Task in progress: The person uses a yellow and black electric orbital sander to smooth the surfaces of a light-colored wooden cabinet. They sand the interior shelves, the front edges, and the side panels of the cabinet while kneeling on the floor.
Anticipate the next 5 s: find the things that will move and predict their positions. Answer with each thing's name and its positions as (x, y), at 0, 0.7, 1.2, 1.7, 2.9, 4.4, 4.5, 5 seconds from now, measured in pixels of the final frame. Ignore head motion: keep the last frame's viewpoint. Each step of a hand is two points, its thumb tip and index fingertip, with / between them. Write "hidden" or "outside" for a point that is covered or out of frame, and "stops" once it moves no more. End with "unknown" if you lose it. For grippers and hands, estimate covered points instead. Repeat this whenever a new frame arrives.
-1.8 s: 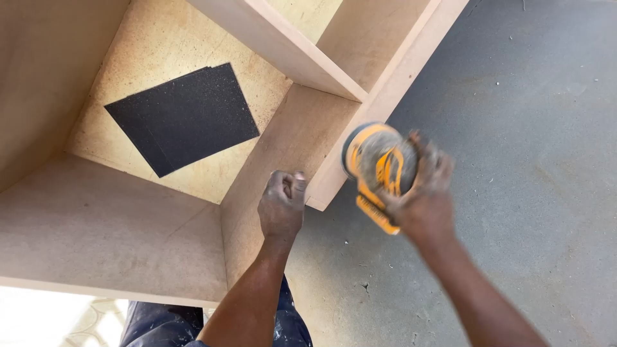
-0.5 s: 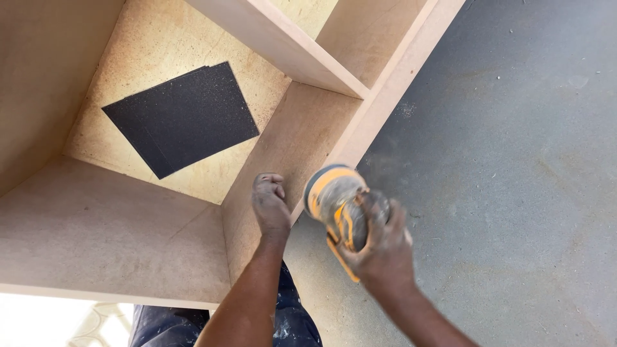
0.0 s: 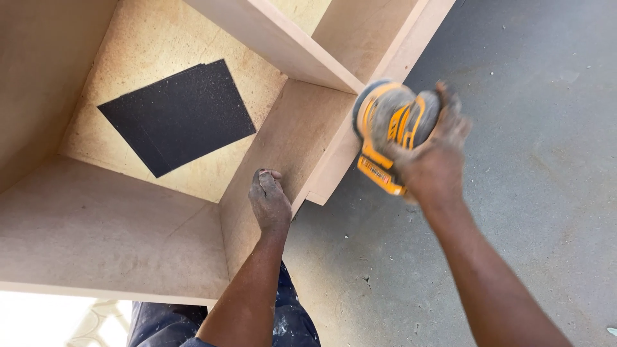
yellow and black orbital sander: (393, 127) (355, 179) (363, 180) (384, 153) (428, 84) (393, 172) stops
left hand: (265, 175)/(280, 180) (263, 171)/(280, 177) (262, 168)/(280, 176) (288, 164)/(290, 170) (305, 152)/(297, 165) (363, 125)/(372, 83) (370, 103)/(374, 48) (308, 165)/(326, 117)
right hand: (386, 144)/(437, 85) (345, 195)/(392, 149) (354, 194)/(403, 152) (366, 166)/(426, 126) (418, 98)/(474, 45) (381, 196)/(435, 157) stops

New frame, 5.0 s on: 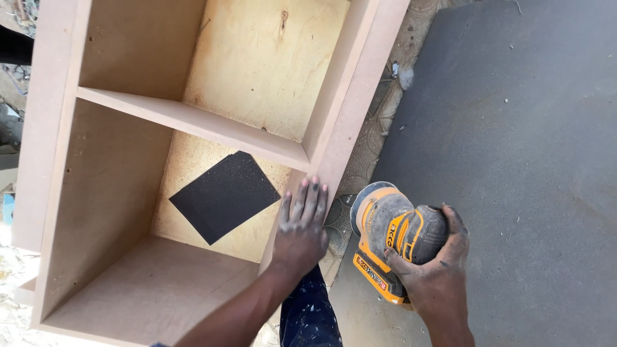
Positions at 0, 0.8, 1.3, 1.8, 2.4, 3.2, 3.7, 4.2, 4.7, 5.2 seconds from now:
yellow and black orbital sander: (397, 232) (399, 232) (364, 254) (352, 264) (357, 278) (391, 230) (408, 199) (406, 208) (407, 221) (407, 225)
left hand: (322, 230)/(322, 186) (318, 253)/(322, 237) (303, 255)/(264, 228) (269, 264)/(267, 241) (287, 241)/(281, 238) (342, 140)/(329, 108) (338, 193)/(329, 179) (328, 220)/(311, 193) (346, 178)/(334, 169) (332, 232)/(317, 209)
right hand: (387, 261)/(448, 210) (392, 259)/(443, 205) (363, 291)/(406, 226) (349, 302)/(386, 232) (354, 312)/(396, 248) (389, 264)/(434, 201) (403, 232)/(449, 165) (406, 243)/(444, 177) (404, 258)/(449, 190) (404, 261)/(447, 194)

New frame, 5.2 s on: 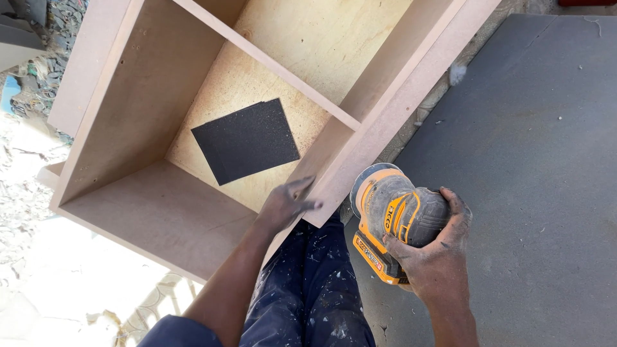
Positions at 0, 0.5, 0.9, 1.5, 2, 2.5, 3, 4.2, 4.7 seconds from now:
yellow and black orbital sander: (397, 214) (396, 214) (401, 213) (400, 209) (416, 202) (431, 200) (427, 201) (410, 202) (406, 202)
left hand: (322, 204)/(313, 179) (345, 176)/(333, 157) (362, 157)/(354, 124) (381, 126)/(344, 139) (388, 130)/(350, 138) (359, 144)/(350, 93) (388, 98)/(353, 51) (338, 186)/(318, 132) (328, 228)/(314, 188)
right hand: (385, 246)/(444, 193) (384, 248)/(441, 193) (390, 247)/(447, 190) (388, 239)/(445, 186) (400, 236)/(464, 181) (415, 223)/(484, 186) (411, 224)/(479, 188) (399, 234)/(456, 177) (395, 238)/(451, 173)

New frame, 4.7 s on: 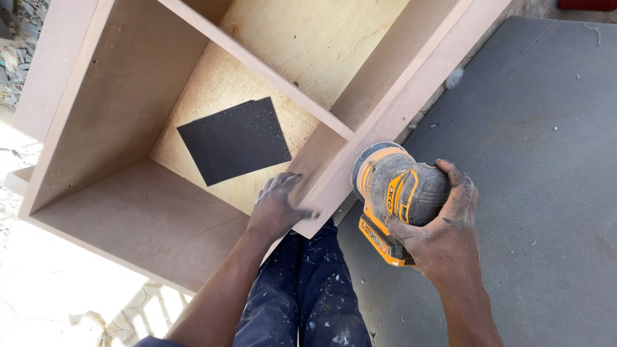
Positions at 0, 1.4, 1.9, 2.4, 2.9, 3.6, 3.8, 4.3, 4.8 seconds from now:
yellow and black orbital sander: (398, 193) (385, 190) (387, 190) (387, 185) (433, 152) (474, 64) (489, 23) (500, 6) outside
left hand: (317, 217)/(303, 177) (329, 189)/(330, 163) (322, 183)/(319, 159) (325, 176)/(322, 154) (354, 153)/(355, 139) (403, 80)/(404, 62) (412, 74)/(398, 61) (409, 79)/(406, 54) (406, 79)/(393, 73)
right hand: (385, 228)/(444, 164) (382, 228)/(428, 158) (381, 226)/(431, 157) (384, 221)/(432, 148) (423, 191)/(484, 117) (459, 106)/(524, 16) (485, 71)/outside (497, 46)/outside (496, 25)/outside

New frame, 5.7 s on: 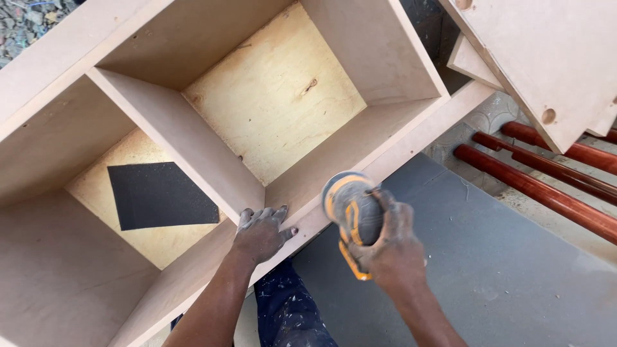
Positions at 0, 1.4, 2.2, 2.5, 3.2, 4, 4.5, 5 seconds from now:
yellow and black orbital sander: (355, 214) (340, 220) (346, 213) (344, 218) (354, 233) (379, 236) stops
left hand: (296, 227)/(283, 209) (294, 220)/(289, 206) (296, 216)/(291, 204) (289, 212)/(286, 198) (321, 198)/(326, 191) (312, 222)/(313, 193) (308, 233)/(316, 205) (309, 235)/(317, 207)
right hand: (346, 243)/(380, 190) (342, 205)/(368, 192) (334, 216)/(377, 184) (337, 245)/(373, 197) (352, 273)/(397, 220) (368, 263)/(426, 220) stops

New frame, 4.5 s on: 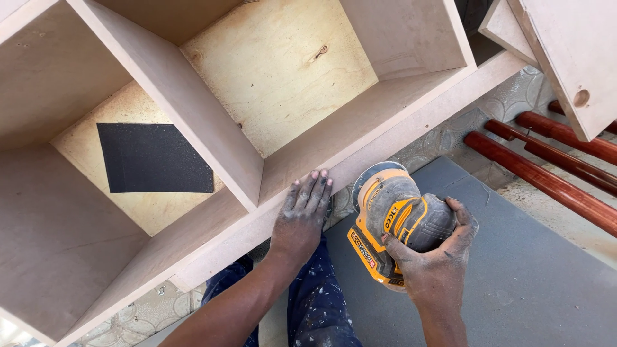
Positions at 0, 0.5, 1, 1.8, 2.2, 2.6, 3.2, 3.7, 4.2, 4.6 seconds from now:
yellow and black orbital sander: (399, 218) (402, 215) (408, 215) (400, 208) (390, 195) (390, 175) (367, 191) (364, 194) (344, 208) (343, 195)
left hand: (318, 211)/(328, 181) (319, 213)/(329, 184) (333, 193)/(331, 161) (321, 174)/(312, 164) (310, 189)/(304, 175) (338, 179)/(308, 165) (298, 203)/(296, 184) (299, 198)/(299, 181) (266, 189)/(277, 181) (274, 191)/(282, 219)
right hand: (382, 244)/(450, 201) (386, 242)/(452, 197) (391, 243)/(462, 199) (386, 238)/(448, 190) (380, 228)/(435, 172) (379, 204)/(433, 144) (356, 221)/(402, 163) (350, 212)/(405, 160) (330, 229)/(381, 181) (340, 221)/(373, 162)

